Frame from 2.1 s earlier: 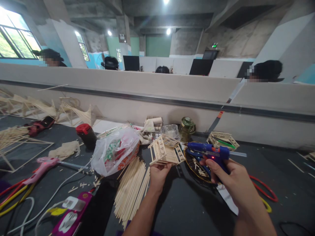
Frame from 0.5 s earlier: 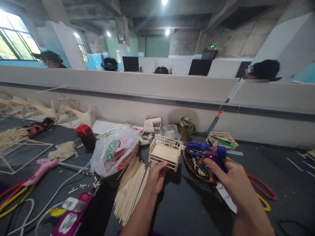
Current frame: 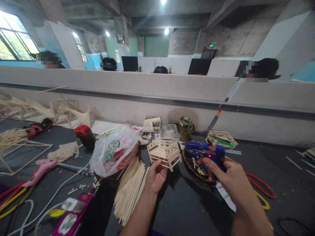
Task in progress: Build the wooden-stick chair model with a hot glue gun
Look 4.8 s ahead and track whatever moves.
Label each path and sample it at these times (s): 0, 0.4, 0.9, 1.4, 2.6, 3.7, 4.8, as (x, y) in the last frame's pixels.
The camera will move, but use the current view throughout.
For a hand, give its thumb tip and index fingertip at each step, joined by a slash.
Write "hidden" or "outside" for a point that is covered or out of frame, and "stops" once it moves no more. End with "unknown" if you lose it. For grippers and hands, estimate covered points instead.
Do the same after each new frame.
left hand: (162, 160)/(159, 158) (159, 159)/(158, 158) (159, 159)/(158, 157) (159, 159)/(158, 157) (158, 159)/(158, 156) (164, 159)/(160, 154) (164, 165)/(158, 151)

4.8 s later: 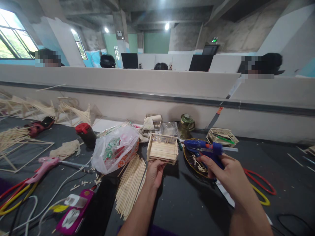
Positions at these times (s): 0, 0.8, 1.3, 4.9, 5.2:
wooden-stick chair model: (162, 149) (165, 154) (164, 158) (168, 163) (169, 163)
blue hot glue gun: (207, 149) (246, 155) (278, 198) (251, 212) (251, 212)
left hand: (164, 163)/(159, 148) (169, 167)/(165, 160) (167, 171)/(163, 162) unknown
right hand: (202, 156)/(203, 160) (236, 160)/(237, 165) (275, 204)/(283, 215) (186, 168)/(184, 165) (186, 168)/(183, 165)

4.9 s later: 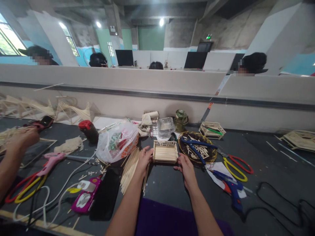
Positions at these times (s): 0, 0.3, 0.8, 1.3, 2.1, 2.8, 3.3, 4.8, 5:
right hand: (180, 155)/(179, 154) (180, 155)/(178, 154) (180, 157)/(177, 155) (179, 158)/(178, 157) (181, 158)/(178, 156) (178, 162)/(181, 152) (173, 168)/(179, 150) (180, 158)/(180, 152) (181, 157)/(180, 153)

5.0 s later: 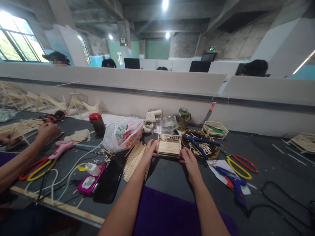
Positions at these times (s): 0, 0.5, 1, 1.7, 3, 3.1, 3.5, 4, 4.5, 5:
left hand: (157, 141)/(155, 139) (153, 141)/(153, 142) (150, 153)/(149, 152) (122, 173)/(117, 160) (121, 170)/(117, 156) (121, 170)/(117, 156) (117, 165)/(113, 154) (121, 155)/(119, 152) (133, 152)/(132, 147) (152, 141)/(149, 139)
right hand: (183, 150)/(182, 147) (185, 150)/(184, 149) (188, 149)/(184, 149) stops

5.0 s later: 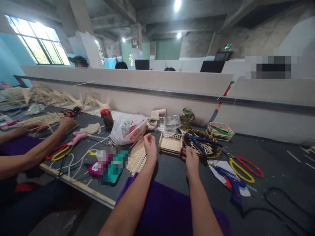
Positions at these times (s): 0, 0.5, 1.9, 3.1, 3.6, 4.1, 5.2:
wooden-stick chair model: (170, 144) (171, 143) (172, 144) (171, 141) (170, 140) (169, 140) (167, 135)
left hand: (154, 136)/(151, 134) (159, 136)/(160, 140) (163, 138)/(162, 141) (160, 137)/(159, 137) (158, 136)/(160, 137) (157, 135)/(161, 137) (153, 135)/(158, 137)
right hand: (188, 146)/(185, 146) (185, 146)/(181, 146) (186, 146)/(182, 146) (187, 145)/(183, 142) (189, 145)/(185, 142) (188, 145)/(185, 142) (162, 155)/(164, 151)

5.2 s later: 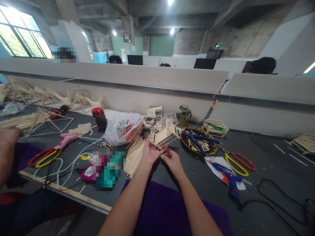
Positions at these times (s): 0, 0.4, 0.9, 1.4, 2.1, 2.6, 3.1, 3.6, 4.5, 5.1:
left hand: (150, 135)/(156, 137) (150, 136)/(156, 137) (151, 136)/(157, 138) (151, 136)/(158, 138) (152, 136)/(158, 136) (150, 136)/(159, 137) (148, 137)/(162, 137) (156, 138)/(162, 139) (153, 136)/(161, 137) (152, 136)/(160, 137)
right hand: (161, 155)/(162, 151) (181, 145)/(177, 151) (174, 147)/(176, 142) (191, 145)/(187, 152) (180, 147)/(181, 142) (178, 147)/(179, 141) (175, 148)/(176, 140) (174, 148)/(176, 141) (176, 147)/(177, 140) (178, 146)/(179, 141)

